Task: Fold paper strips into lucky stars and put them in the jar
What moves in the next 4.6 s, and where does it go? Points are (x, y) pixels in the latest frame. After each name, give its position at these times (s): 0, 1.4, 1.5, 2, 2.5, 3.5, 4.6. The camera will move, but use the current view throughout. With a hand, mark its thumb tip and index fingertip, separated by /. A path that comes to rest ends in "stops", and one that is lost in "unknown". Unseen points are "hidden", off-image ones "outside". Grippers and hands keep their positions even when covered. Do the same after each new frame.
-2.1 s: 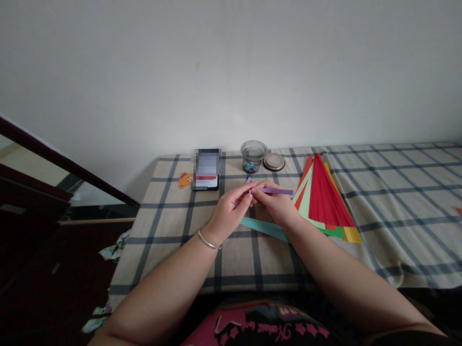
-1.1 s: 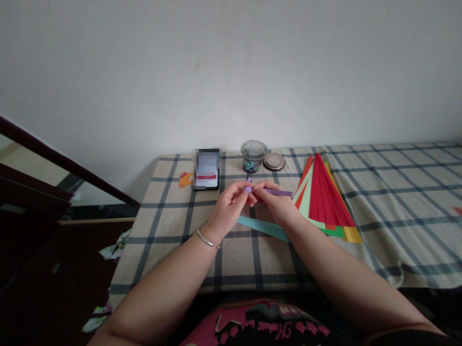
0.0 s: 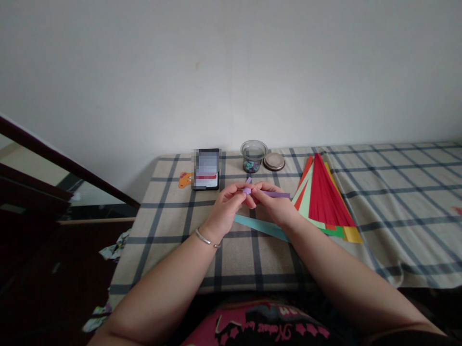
purple paper strip (lucky star): (263, 192) (261, 187) (261, 187) (260, 186) (260, 186) (261, 188) (248, 189)

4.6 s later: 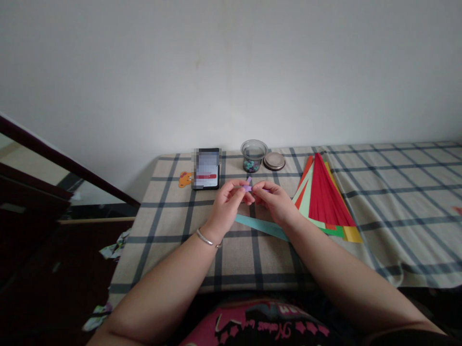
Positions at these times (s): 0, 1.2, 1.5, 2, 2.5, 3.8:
left hand: (246, 189)/(248, 185) (252, 191)/(260, 189) (253, 192)/(253, 187) stops

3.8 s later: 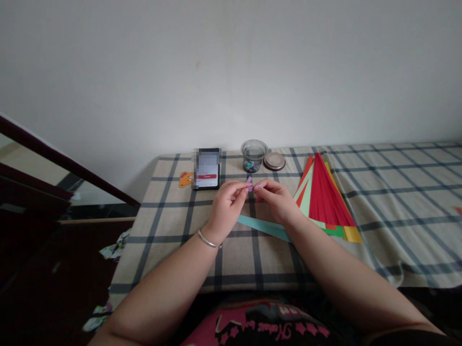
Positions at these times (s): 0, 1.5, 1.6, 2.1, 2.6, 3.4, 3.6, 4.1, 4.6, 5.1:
left hand: (247, 190)/(251, 187) (254, 195)/(251, 187) (254, 195)/(251, 187) (249, 193)/(249, 189) (249, 193)/(249, 188) (249, 192)/(252, 193) (251, 193)/(253, 194) (251, 195)/(253, 196) (250, 195)/(252, 187) (249, 195)/(251, 192)

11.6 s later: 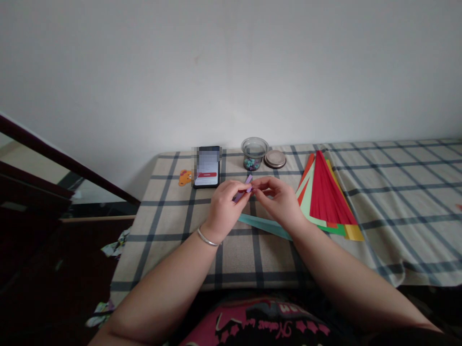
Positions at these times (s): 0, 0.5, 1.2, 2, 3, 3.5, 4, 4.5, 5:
right hand: (253, 190)/(251, 186) (254, 189)/(253, 187) (255, 190)/(255, 190) (256, 189)/(255, 191) (255, 189)/(257, 190) (255, 190)/(259, 193) (256, 190)/(258, 192) (255, 188)/(253, 188) (256, 190)/(254, 186)

